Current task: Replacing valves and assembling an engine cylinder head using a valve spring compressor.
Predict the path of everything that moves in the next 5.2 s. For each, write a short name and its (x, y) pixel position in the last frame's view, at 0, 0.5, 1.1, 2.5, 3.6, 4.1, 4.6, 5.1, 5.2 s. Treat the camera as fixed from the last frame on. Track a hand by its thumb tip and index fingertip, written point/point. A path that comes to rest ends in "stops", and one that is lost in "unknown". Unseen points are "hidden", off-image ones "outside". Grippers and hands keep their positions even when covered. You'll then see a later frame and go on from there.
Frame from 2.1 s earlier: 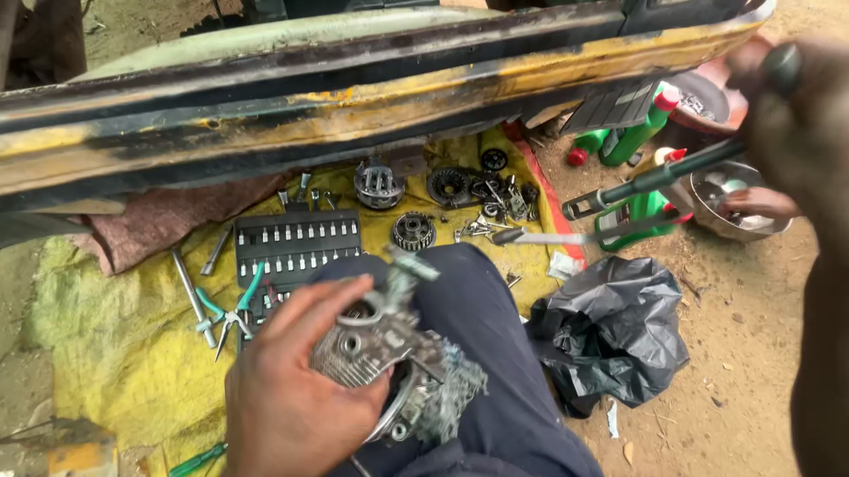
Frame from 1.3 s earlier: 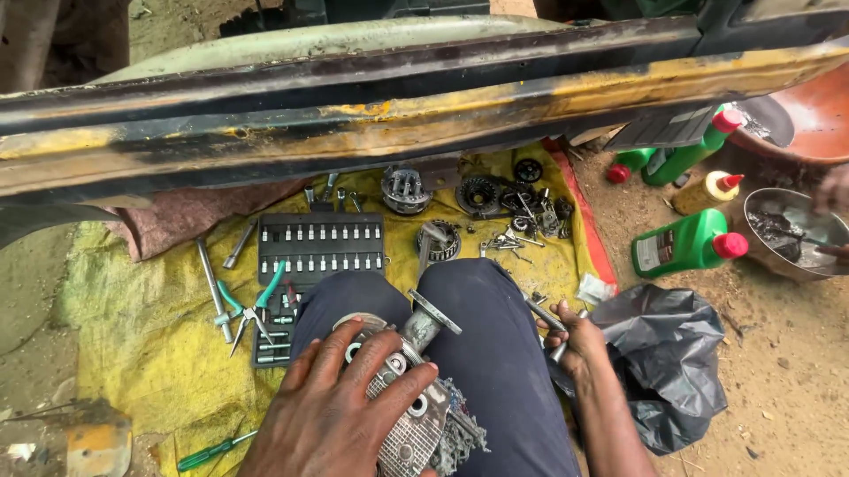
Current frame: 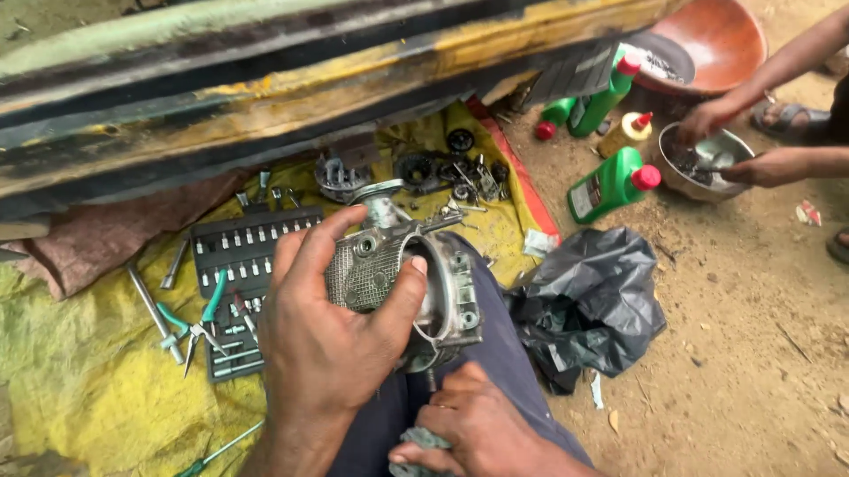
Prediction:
metal engine cylinder head: (398, 285) (433, 298) (419, 268) (339, 277) (351, 191) (354, 203) (352, 206) (321, 227) (323, 226)
grey-green frayed rag: (422, 453) (460, 408) stops
steel engine valve: hidden hidden hidden (375, 363) (310, 241) (315, 252) (390, 230) (326, 259) (328, 256)
left hand: (415, 266)/(359, 214) (446, 380)/(452, 259) (419, 271)/(359, 192) (265, 168)/(335, 149) (264, 273)/(304, 253) (240, 248)/(287, 228) (231, 254)/(282, 236) (202, 205)/(283, 182) (207, 204)/(287, 181)
right hand: (410, 465)/(432, 438) (550, 413)/(529, 405) (561, 330)/(554, 327) (433, 409)/(426, 415) (333, 253)/(319, 250) (321, 268)/(345, 252) (314, 280)/(327, 229) (315, 290)/(318, 267) (318, 287)/(322, 267)

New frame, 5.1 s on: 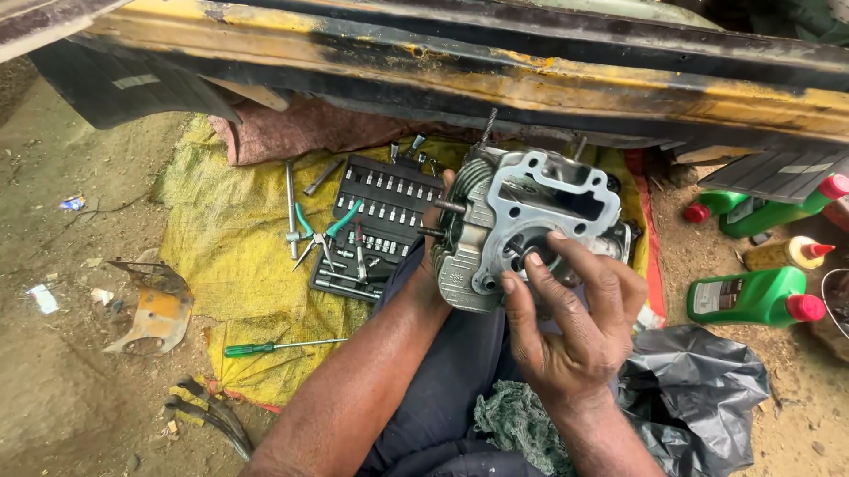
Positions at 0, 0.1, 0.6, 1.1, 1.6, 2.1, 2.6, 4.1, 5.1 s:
metal engine cylinder head: (528, 228) (530, 228) (543, 270) (578, 293) (567, 311) stops
grey-green frayed rag: (520, 424) (520, 424) (520, 424) (520, 424) (520, 424) (472, 460) (610, 450) (528, 467) (555, 449)
left hand: (437, 162)/(506, 173) (441, 164)/(510, 174) (501, 222)/(507, 192) (602, 355)/(570, 259) (551, 374)/(519, 375) (477, 473)/(452, 456) (628, 459)/(630, 409) (529, 430)/(545, 441) (536, 422)/(539, 433)
right hand: (507, 280)/(526, 264) (509, 279)/(526, 264) (606, 351)/(621, 325) (603, 354)/(602, 342) (573, 321)/(566, 308) (598, 314)/(601, 306) (603, 445)/(628, 447) (600, 424)/(619, 399) (567, 452)/(580, 412)

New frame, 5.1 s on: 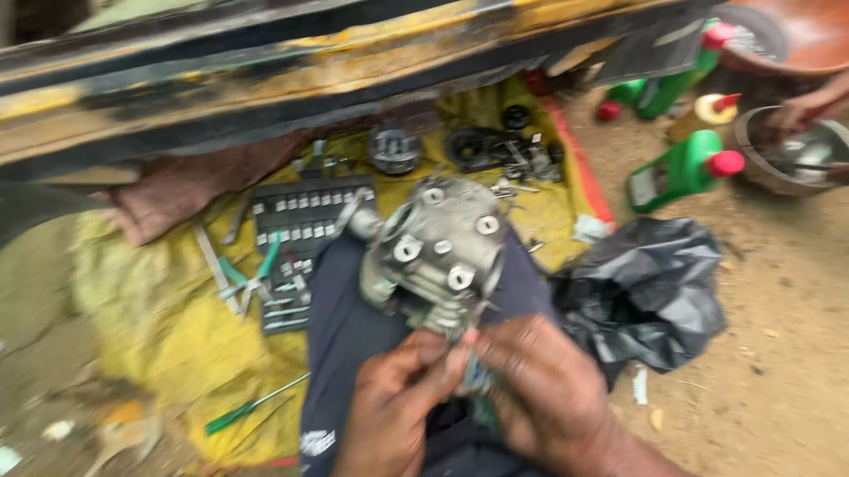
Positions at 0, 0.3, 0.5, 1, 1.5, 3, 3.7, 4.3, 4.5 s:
grey-green frayed rag: (475, 382) (506, 434) (531, 425) (492, 428) (509, 387) (493, 390) (447, 253) (394, 412) (438, 386)
coiled valve spring: hidden hidden hidden hidden hidden (508, 403) (538, 315) (559, 256) (578, 277)
left hand: (452, 364)/(459, 373) (480, 405)/(479, 413) (494, 402)/(492, 416) (459, 410)/(456, 416) (522, 438)/(509, 436) (505, 275)/(505, 279) (417, 236)/(406, 232) (390, 367)/(388, 370) (469, 449)/(452, 440)
right hand: (478, 382)/(468, 341) (497, 420)/(486, 396) (524, 394)/(526, 385) (485, 398)/(489, 397) (587, 323)/(587, 316) (519, 415)/(512, 407) (450, 258)/(441, 253) (585, 284)/(587, 262) (621, 302)/(621, 283)

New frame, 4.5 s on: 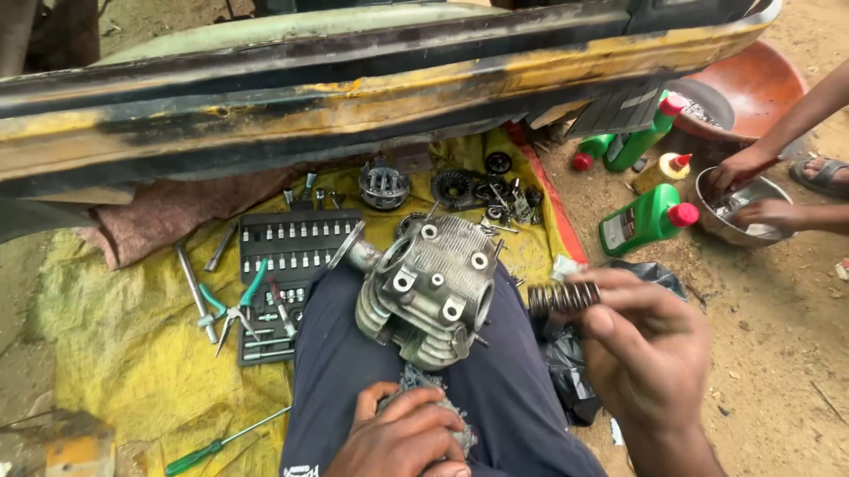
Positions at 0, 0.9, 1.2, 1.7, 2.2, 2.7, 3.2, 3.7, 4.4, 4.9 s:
metal engine cylinder head: (428, 288) (428, 288) (428, 288) (428, 288) (440, 265) (423, 264) (379, 265) (373, 262) (381, 262) (393, 259)
grey-green frayed rag: (431, 404) (393, 419) stops
round valve spring retainer: hidden (406, 384) (445, 362) (467, 321) (482, 291) (465, 277) (444, 259) (432, 255) (437, 255) (439, 254)
coiled valve spring: (562, 298) (507, 308) (485, 299) (487, 296) (468, 288) (448, 279) (427, 270) (419, 269) (426, 271) (433, 268)
left hand: (462, 462)/(445, 455) (411, 409)/(398, 403) (449, 385)/(437, 376) (520, 371)/(546, 311) (508, 335)/(484, 241) (461, 269)/(440, 247) (438, 268)/(404, 238) (431, 278)/(392, 238) (437, 279)/(394, 237) (442, 282)/(399, 233)
right hand: (600, 319)/(599, 303) (524, 322)/(533, 293) (485, 319)/(490, 297) (522, 332)/(511, 321) (491, 292)/(488, 287) (542, 314)/(538, 314) (496, 269)/(488, 261) (485, 274)/(483, 279) (472, 272)/(474, 280) (488, 281)/(482, 279)

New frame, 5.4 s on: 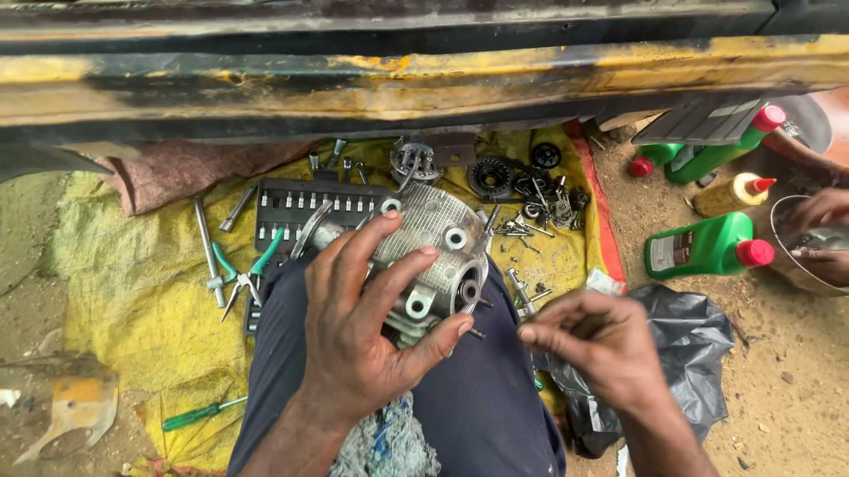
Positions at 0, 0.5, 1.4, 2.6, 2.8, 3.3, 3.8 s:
metal engine cylinder head: (424, 262) (405, 265) (413, 271) (414, 254) (412, 253) (418, 269) (406, 272)
right hand: (536, 333)/(540, 325) (489, 300)/(500, 288) (501, 334)/(512, 302) (508, 269)/(502, 263) (534, 282)/(529, 273) (558, 307)/(540, 294) (555, 312)/(545, 294)

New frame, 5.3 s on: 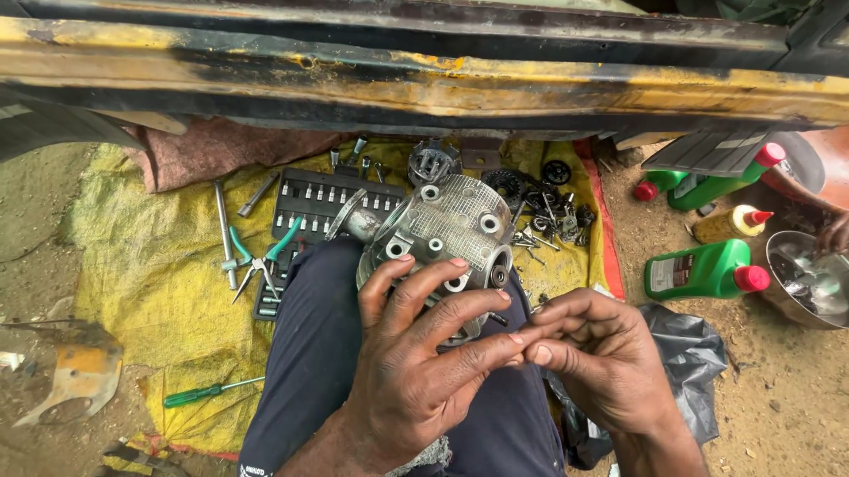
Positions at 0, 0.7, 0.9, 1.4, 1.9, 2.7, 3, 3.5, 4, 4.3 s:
metal engine cylinder head: (438, 252) (438, 252) (444, 252) (445, 250) (450, 249) (462, 250) (461, 256) (450, 260) (460, 261) (448, 276)
valve spring compressor: (527, 304) (527, 304) (527, 304) (527, 304) (527, 304) (527, 304) (548, 313) (605, 272) (763, 304) outside
left hand: (508, 362)/(518, 351) (517, 350)/(480, 264) (510, 339)/(462, 233) (508, 330)/(463, 231) (506, 342)/(492, 247) (471, 383)/(506, 276) (430, 347)/(508, 275) (435, 303)/(496, 270) (465, 288)/(506, 269) (404, 281)/(478, 232)
right hand: (543, 349)/(539, 318) (537, 291)/(567, 286) (520, 278)/(545, 278) (517, 281)/(536, 285) (566, 277)/(577, 268) (500, 330)/(506, 344) (512, 324)/(511, 340) (535, 290)/(544, 289) (649, 303)/(642, 294) (821, 323)/(820, 269)

